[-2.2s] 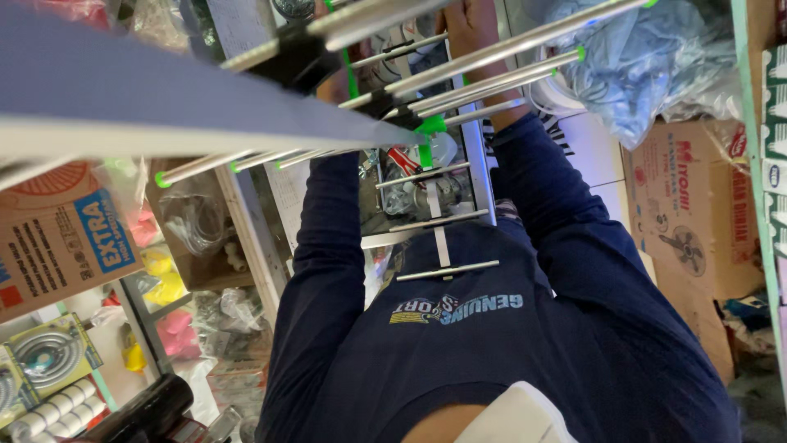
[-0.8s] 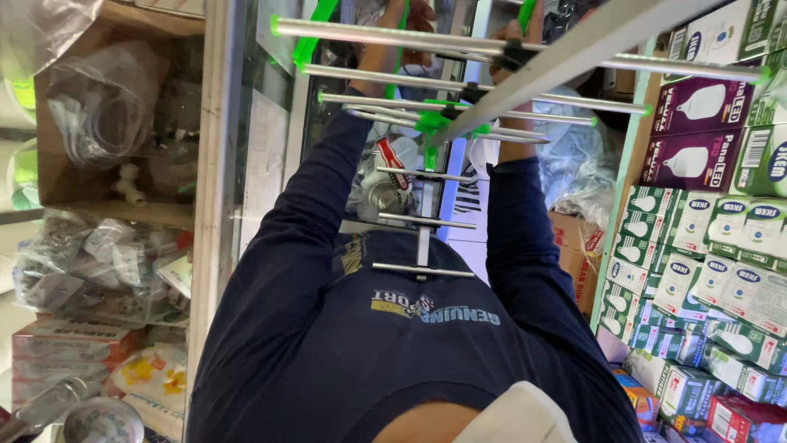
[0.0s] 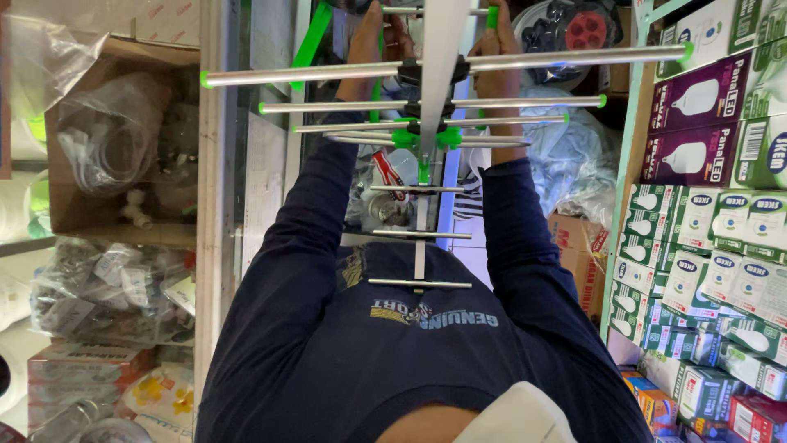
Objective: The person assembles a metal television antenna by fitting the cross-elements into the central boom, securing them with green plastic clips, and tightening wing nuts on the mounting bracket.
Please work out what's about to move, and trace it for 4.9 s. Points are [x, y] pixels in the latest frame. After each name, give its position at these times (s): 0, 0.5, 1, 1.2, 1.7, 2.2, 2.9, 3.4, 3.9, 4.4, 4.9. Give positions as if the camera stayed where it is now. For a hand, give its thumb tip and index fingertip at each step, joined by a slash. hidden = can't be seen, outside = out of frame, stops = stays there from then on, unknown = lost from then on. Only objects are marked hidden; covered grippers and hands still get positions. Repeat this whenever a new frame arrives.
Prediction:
metal TV antenna with green clips: [427, 133] [433, 136] [425, 135] [422, 137] [420, 140] [418, 139] [449, 148] [448, 139] [462, 126] [469, 126] [447, 132]
left hand: [373, 4]/[398, 23] [375, 22]/[394, 36] [370, 32]/[384, 41] [373, 32]/[383, 38] [384, 52]/[391, 57] [385, 54]/[390, 57] [398, 60]/[404, 62] [400, 86]/[406, 87] [417, 91]/[417, 86] [414, 71]/[426, 78] [398, 59]/[416, 73]
right hand: [485, 31]/outside [488, 60]/[482, 66] [483, 67]/[482, 71] [502, 56]/[503, 60] [511, 56]/[501, 40] [544, 50]/[539, 28] [509, 68]/[511, 52] [503, 76]/[504, 67] [501, 84]/[501, 83] [500, 89]/[498, 94] [507, 63]/[513, 37]

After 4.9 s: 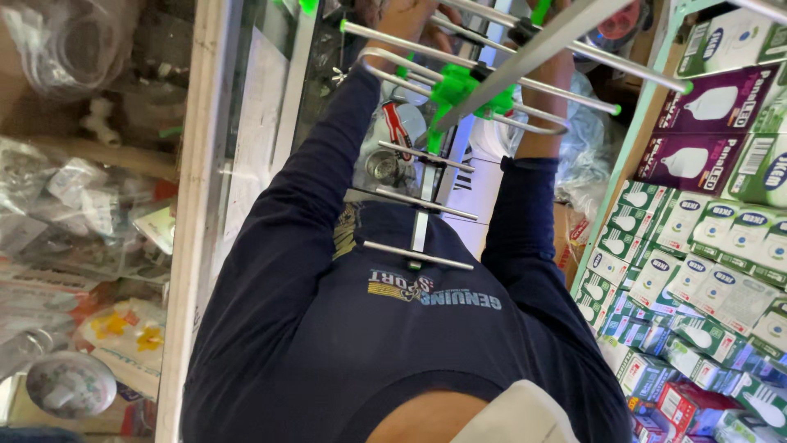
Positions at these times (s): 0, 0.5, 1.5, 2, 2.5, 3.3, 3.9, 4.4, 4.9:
metal TV antenna with green clips: [467, 94] [483, 77] [496, 98] [450, 112] [464, 94] [444, 88] [413, 42] [406, 29] [405, 18]
green plastic strip: [307, 5] [307, 5] [307, 5] hidden hidden hidden hidden hidden [370, 6]
left hand: outside/[451, 17] outside/[450, 1] [477, 142]/[472, 135] [452, 153]/[448, 145] [457, 128]/[448, 131] [433, 120]/[418, 118] [402, 70]/[397, 64] [394, 60]/[377, 54] [399, 46]/[400, 38]
right hand: [549, 32]/[561, 5] [541, 54]/[556, 32] outside [585, 38]/[596, 23] [432, 105]/[431, 100] outside outside unknown

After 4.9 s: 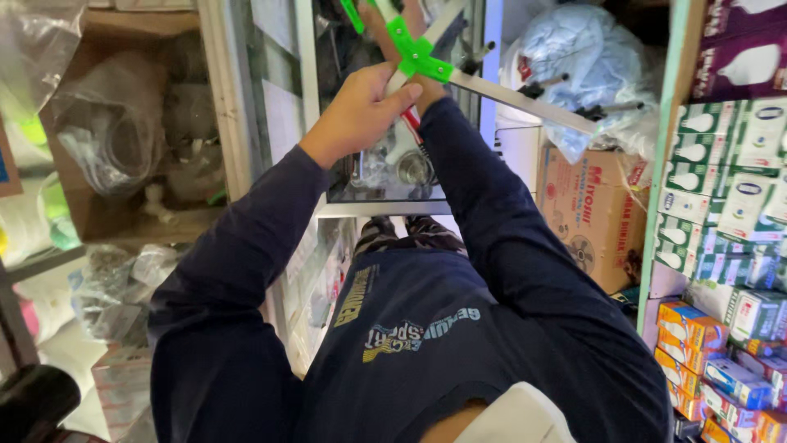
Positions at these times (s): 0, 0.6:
metal TV antenna with green clips: [416, 52] [487, 86]
green plastic strip: [352, 15] [524, 179]
right hand: [373, 10]/outside [519, 186]/[521, 175]

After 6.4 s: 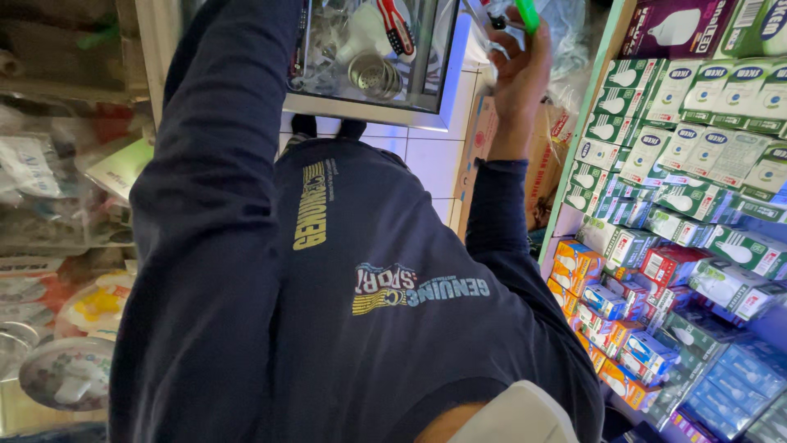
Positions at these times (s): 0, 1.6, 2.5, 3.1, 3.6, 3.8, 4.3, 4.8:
metal TV antenna with green clips: [486, 15] outside outside outside outside outside outside outside
green plastic strip: [526, 15] outside hidden hidden hidden hidden hidden hidden
right hand: [548, 33]/[529, 17] outside [571, 41]/[560, 23] [608, 32]/[599, 12] [497, 64]/[484, 57] [509, 54]/[503, 43] outside outside

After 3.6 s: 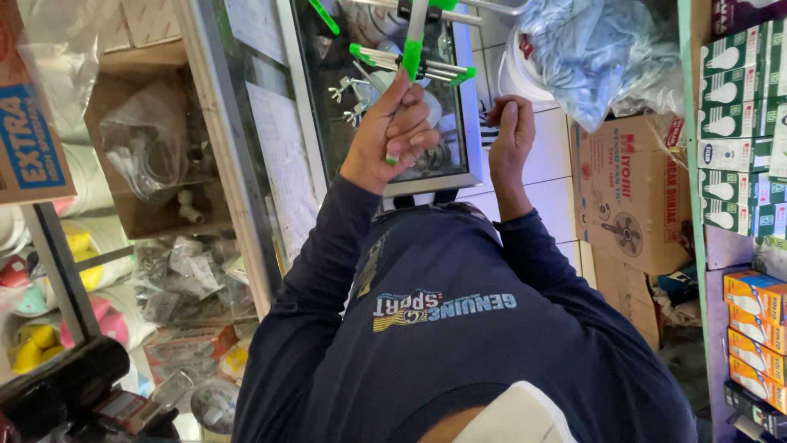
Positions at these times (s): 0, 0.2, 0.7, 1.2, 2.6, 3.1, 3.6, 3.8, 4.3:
metal TV antenna with green clips: [416, 34] [409, 41] [412, 52] [400, 51] [424, 47] [443, 34] [448, 41] [464, 36] [460, 44]
left hand: [398, 70]/[405, 100] [394, 73]/[402, 103] [393, 79]/[404, 108] [382, 76]/[391, 103] [410, 89]/[426, 103] outside unknown
right hand: [514, 103]/[501, 102] [513, 94]/[504, 88] [436, 31]/[427, 24] [540, 30]/[514, 34] [428, 62]/[432, 27] [424, 52]/[421, 42] [429, 73]/[437, 63] [434, 72]/[438, 64] [436, 80]/[438, 74]

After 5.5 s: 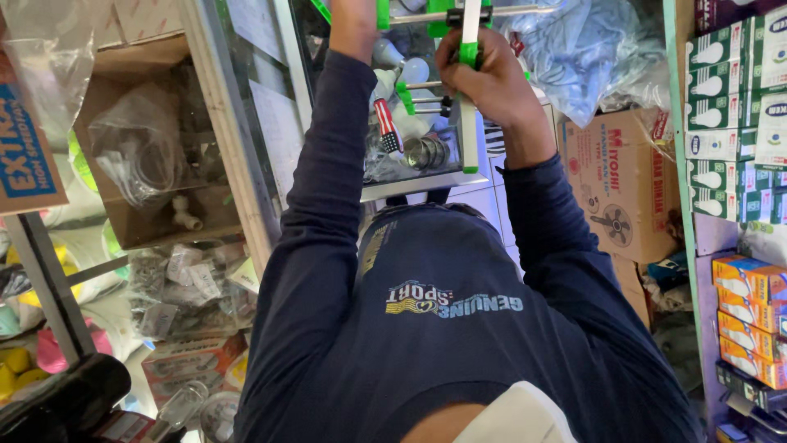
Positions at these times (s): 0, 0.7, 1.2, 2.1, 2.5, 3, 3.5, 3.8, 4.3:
metal TV antenna with green clips: [467, 43] [477, 45] [472, 52] [465, 58] [490, 61] [480, 69] [482, 58] [492, 51] [496, 50]
green plastic strip: [382, 12] [386, 14] [393, 22] [388, 23] [332, 32] [336, 33] [369, 7] [383, 42] outside
left hand: outside outside outside/[391, 7] outside/[384, 9] outside/[322, 9] [350, 41]/[330, 36] [373, 27]/[360, 19] [335, 24]/[335, 16] [443, 29]/[433, 27]
right hand: [450, 74]/[442, 70] [456, 76]/[452, 69] [451, 85]/[448, 80] [447, 89]/[443, 84] [463, 88]/[462, 82] [458, 98]/[456, 91] [458, 96]/[457, 88] [467, 80]/[467, 76] [472, 81]/[470, 80]

